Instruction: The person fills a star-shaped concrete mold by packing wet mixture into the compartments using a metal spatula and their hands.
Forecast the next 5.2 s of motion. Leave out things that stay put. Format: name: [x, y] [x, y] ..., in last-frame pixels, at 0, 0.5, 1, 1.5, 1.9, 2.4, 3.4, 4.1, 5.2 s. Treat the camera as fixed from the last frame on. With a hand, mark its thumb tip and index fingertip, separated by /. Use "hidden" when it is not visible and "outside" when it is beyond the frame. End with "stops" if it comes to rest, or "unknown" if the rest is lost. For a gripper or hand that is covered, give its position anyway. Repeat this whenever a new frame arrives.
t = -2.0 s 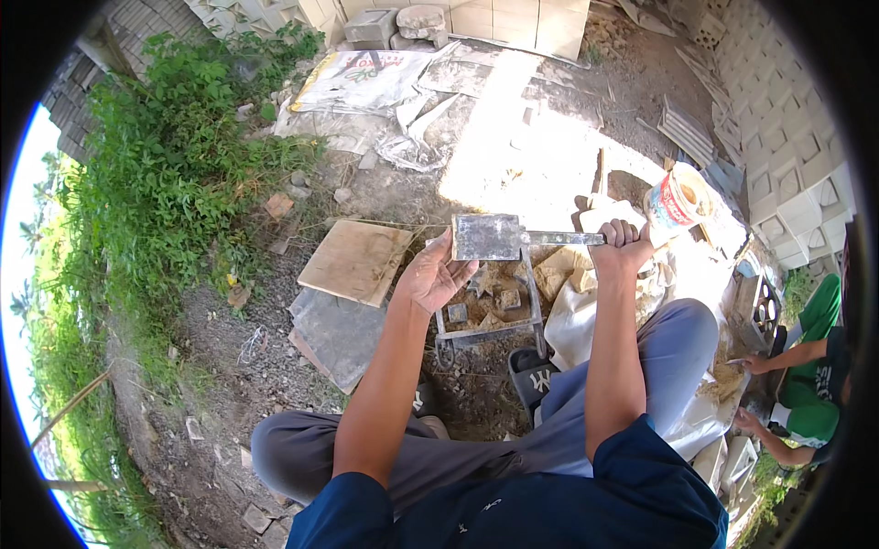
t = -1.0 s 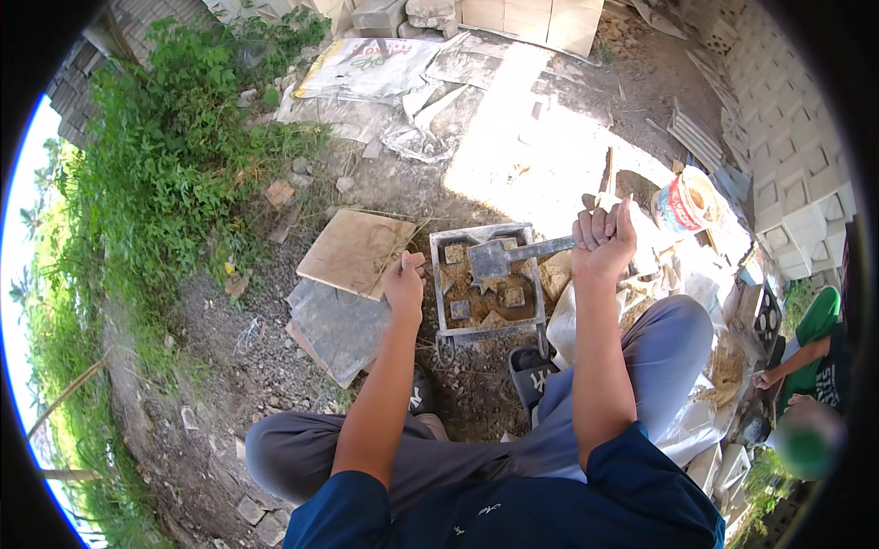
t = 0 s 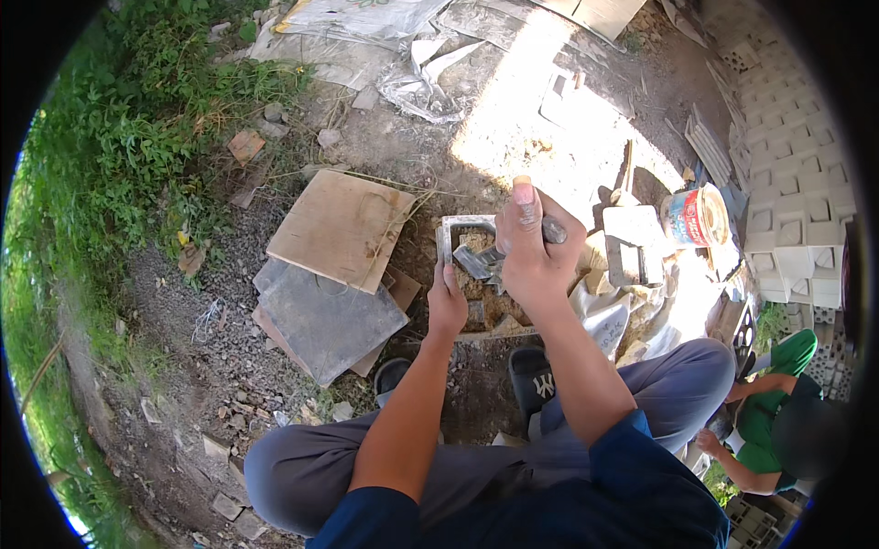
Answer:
metal spatula with flat rectangular head: [489, 257] [484, 260] [481, 266] [489, 274] [484, 267] [490, 264] [468, 235] [466, 230] [466, 219]
right hand: [521, 186]/[512, 231] [510, 187]/[494, 214] [503, 199]/[502, 242] [512, 212]/[505, 247] [512, 207]/[506, 241] [497, 190]/[493, 233] [512, 139]/[498, 188] [444, 163]/[477, 207] [433, 194]/[455, 234]

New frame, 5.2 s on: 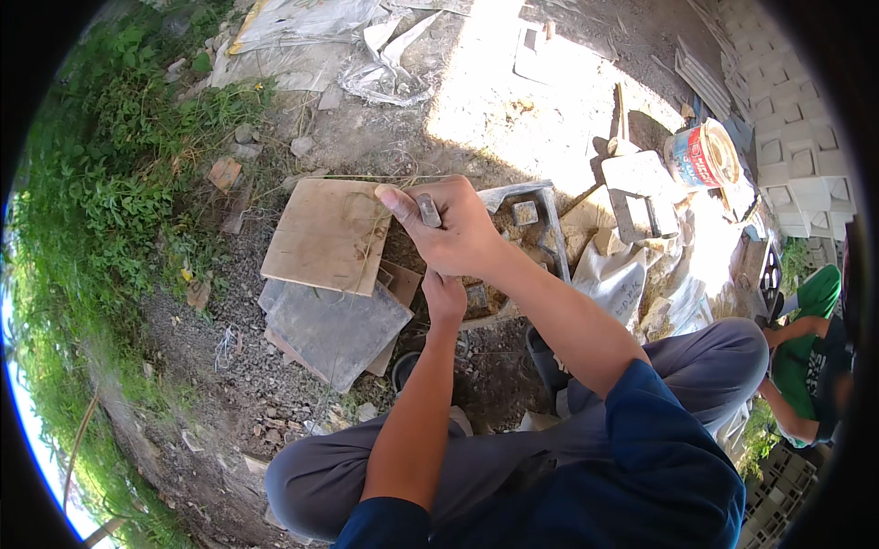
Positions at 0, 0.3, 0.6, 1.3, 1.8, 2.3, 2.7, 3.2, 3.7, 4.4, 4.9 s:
metal spatula with flat rectangular head: [429, 211] [434, 236] [525, 212] [480, 219] [478, 220] [481, 215] [469, 226] [476, 230] [466, 225] [473, 221] [479, 162]
right hand: [385, 194]/[422, 229] [383, 223]/[421, 243] [609, 129]/[596, 198] [487, 133]/[497, 187] [458, 138]/[484, 193] [489, 126]/[504, 181] [441, 135]/[469, 183] [436, 136]/[460, 183] [441, 128]/[473, 181] [466, 148]/[483, 188] [439, 142]/[466, 189]

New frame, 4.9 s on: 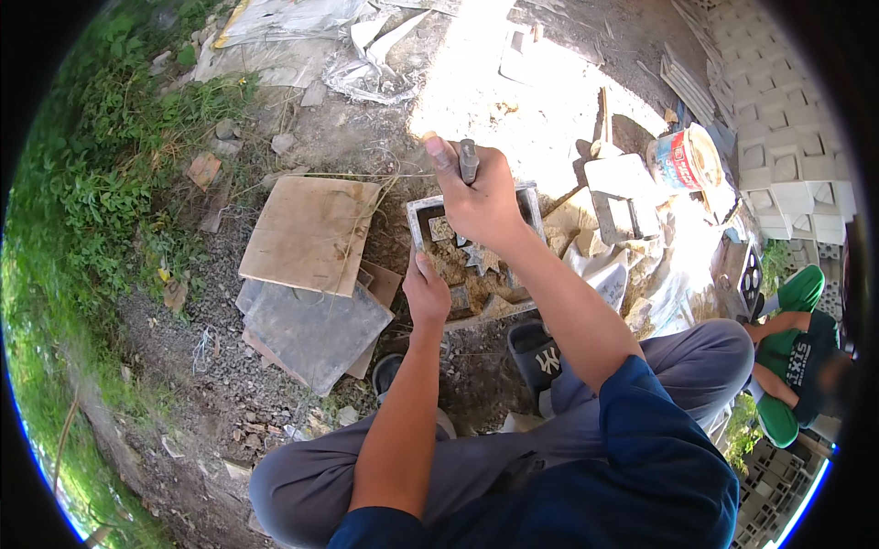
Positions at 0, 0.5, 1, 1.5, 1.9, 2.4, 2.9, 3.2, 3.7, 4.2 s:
metal spatula with flat rectangular head: [467, 162] [451, 163] [467, 173] [458, 222] [456, 212] [514, 211] [450, 245] [441, 246] stops
right hand: [427, 141]/[452, 190] [418, 149]/[453, 194] [428, 165]/[462, 202] [439, 152]/[460, 189] [458, 152]/[471, 192] [689, 191]/[581, 175] [595, 207]/[501, 240] [563, 238]/[486, 255] [544, 254]/[487, 256] [564, 269]/[489, 269]

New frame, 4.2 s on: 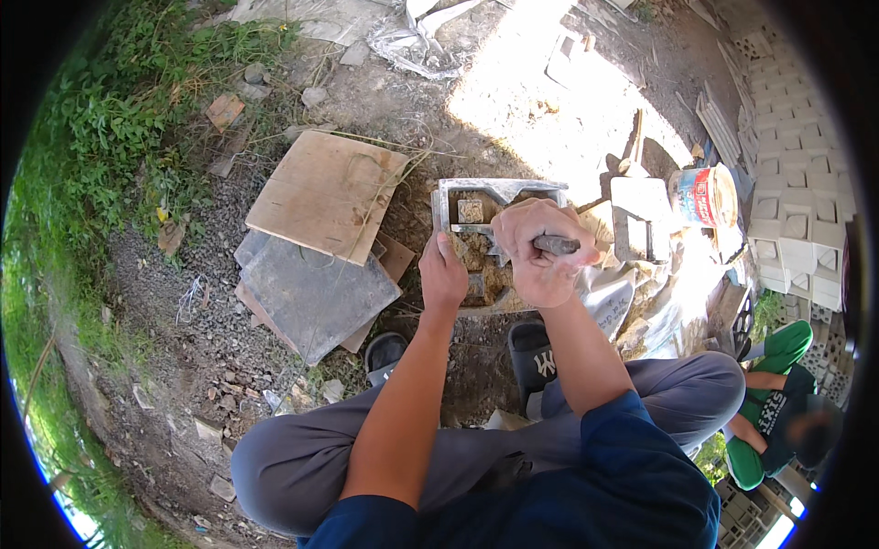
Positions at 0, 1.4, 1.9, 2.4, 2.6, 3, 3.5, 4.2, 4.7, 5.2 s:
metal spatula with flat rectangular head: [483, 229] [489, 226] [463, 226] [490, 196] [475, 190] [458, 187] [459, 205] [457, 203] [503, 222] [485, 231]
left hand: [441, 237]/[448, 237] [440, 238]/[440, 224] [441, 240]/[439, 221] [441, 239]/[436, 221] [441, 240]/[438, 222] [440, 239]/[441, 223] [441, 241]/[440, 225] [442, 241]/[444, 226] [440, 239]/[445, 230] [440, 242]/[440, 225]
right hand: [615, 273]/[530, 261] [613, 298]/[535, 267] [577, 275]/[505, 247] [640, 207]/[565, 168] [573, 159]/[537, 150] [511, 148]/[496, 146] [491, 177]/[485, 170] [581, 277]/[528, 205] [631, 261]/[557, 215] [562, 246]/[514, 219]

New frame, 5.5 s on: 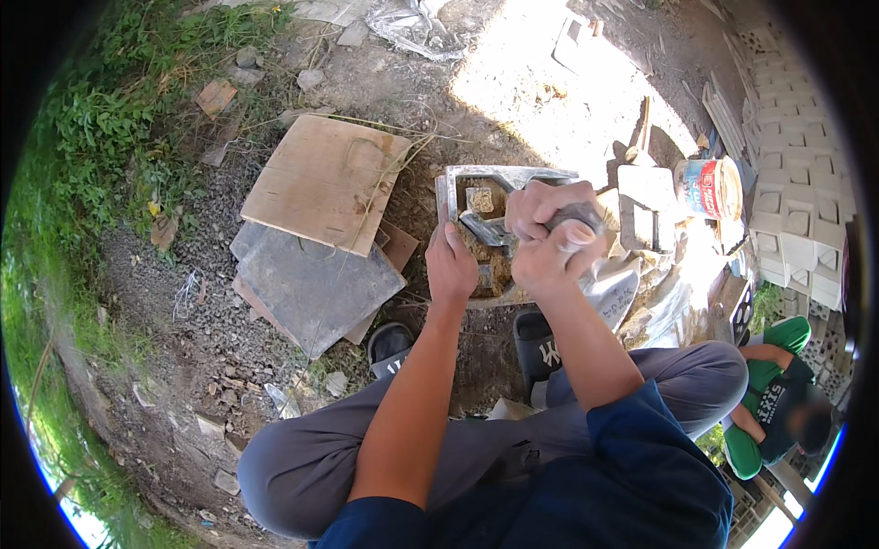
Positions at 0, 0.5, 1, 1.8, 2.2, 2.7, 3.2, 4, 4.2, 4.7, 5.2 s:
metal spatula with flat rectangular head: [497, 228] [493, 233] [508, 240] [517, 239] [504, 235] [502, 229] [497, 237] [503, 244] [496, 232] [516, 227] [497, 223]
right hand: [570, 229]/[532, 206] [566, 216]/[531, 203] [654, 250]/[573, 224] [657, 291]/[576, 245] [629, 283]/[557, 249] [603, 250]/[549, 238] [580, 268]/[538, 250] [561, 252]/[541, 249] [631, 225]/[550, 228] [713, 265]/[592, 246] [589, 285]/[569, 251]

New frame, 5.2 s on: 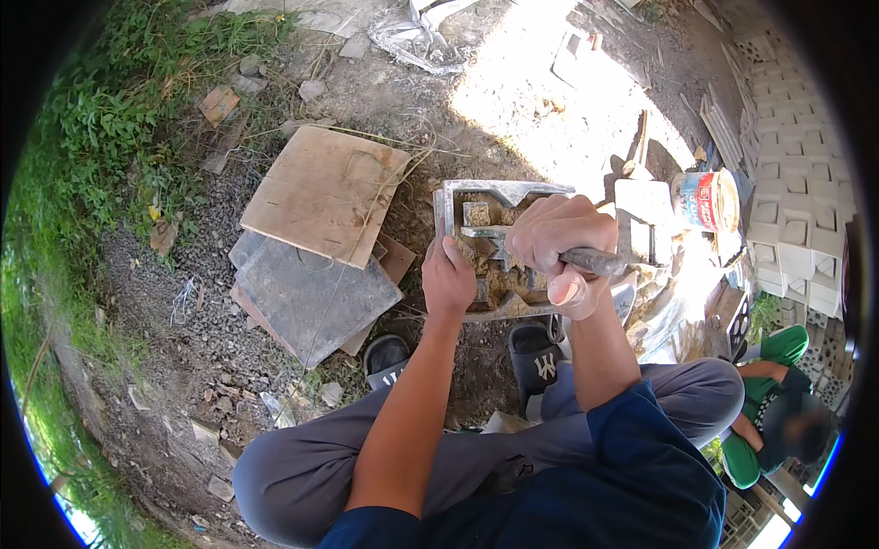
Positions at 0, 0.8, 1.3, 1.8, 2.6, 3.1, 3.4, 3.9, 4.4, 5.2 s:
metal spatula with flat rectangular head: [499, 233] [507, 226] [513, 228] [488, 228] [491, 226] [499, 232] [514, 256] [530, 287] [529, 297] [497, 283]
right hand: [589, 298]/[569, 263] [520, 195]/[526, 237] [520, 197]/[518, 227] [501, 201]/[517, 242] [539, 171]/[537, 223] [557, 181]/[544, 230] [574, 208]/[552, 255] [574, 241]/[550, 276] [563, 252]/[554, 291] [518, 262]/[532, 294]

